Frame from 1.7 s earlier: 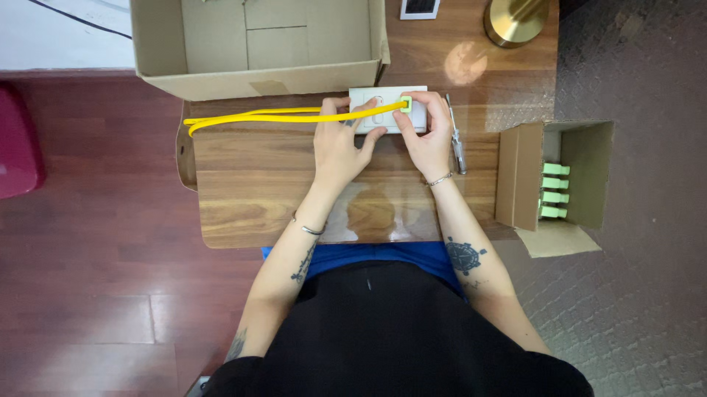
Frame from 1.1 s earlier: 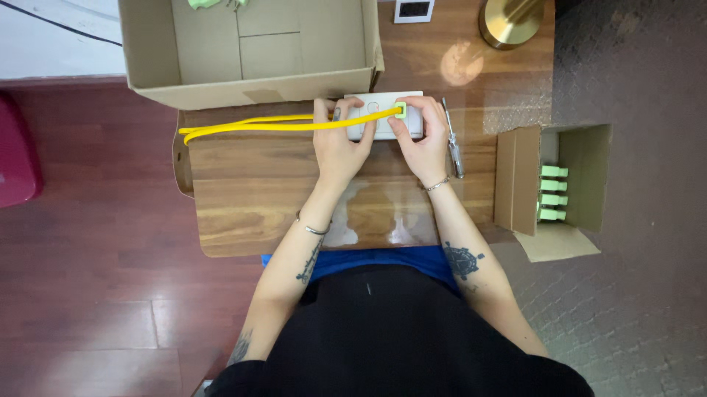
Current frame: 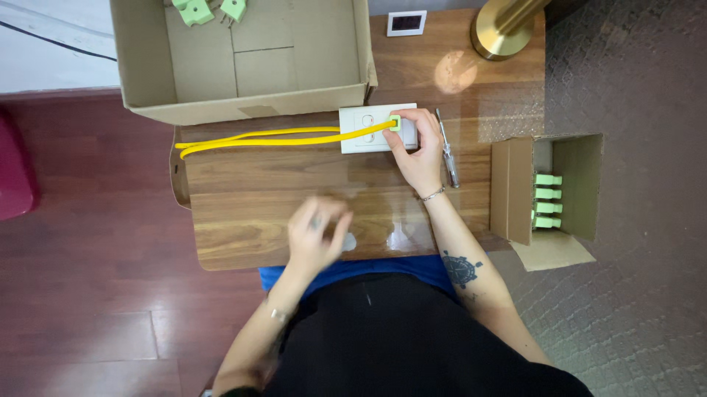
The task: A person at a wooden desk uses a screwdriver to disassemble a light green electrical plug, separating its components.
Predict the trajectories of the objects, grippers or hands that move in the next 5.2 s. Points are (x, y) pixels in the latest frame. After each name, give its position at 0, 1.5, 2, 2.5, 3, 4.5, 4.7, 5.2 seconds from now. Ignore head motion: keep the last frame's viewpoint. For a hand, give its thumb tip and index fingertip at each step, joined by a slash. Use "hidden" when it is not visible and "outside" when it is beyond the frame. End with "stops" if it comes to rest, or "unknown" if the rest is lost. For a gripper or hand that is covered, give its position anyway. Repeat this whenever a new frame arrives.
left hand: (353, 214)/(349, 210) (237, 268)/(229, 259) (191, 287)/(192, 278) (290, 216)/(298, 211) (377, 147)/(358, 117) (373, 147)/(369, 117) stops

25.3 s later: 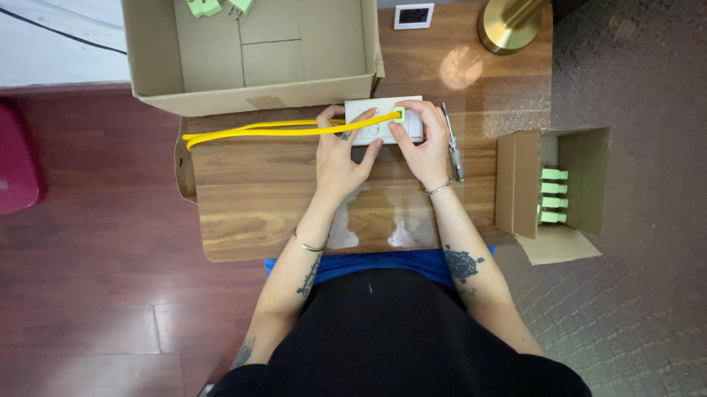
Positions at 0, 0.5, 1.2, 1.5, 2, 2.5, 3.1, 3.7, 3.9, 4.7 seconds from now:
left hand: (381, 142)/(374, 111) (381, 142)/(375, 110) (382, 141)/(375, 110) (382, 141)/(375, 108) (382, 141)/(376, 109) (382, 140)/(376, 108) (382, 140)/(376, 108) (381, 138)/(377, 106) (382, 137)/(380, 108) (371, 121)/(357, 103)

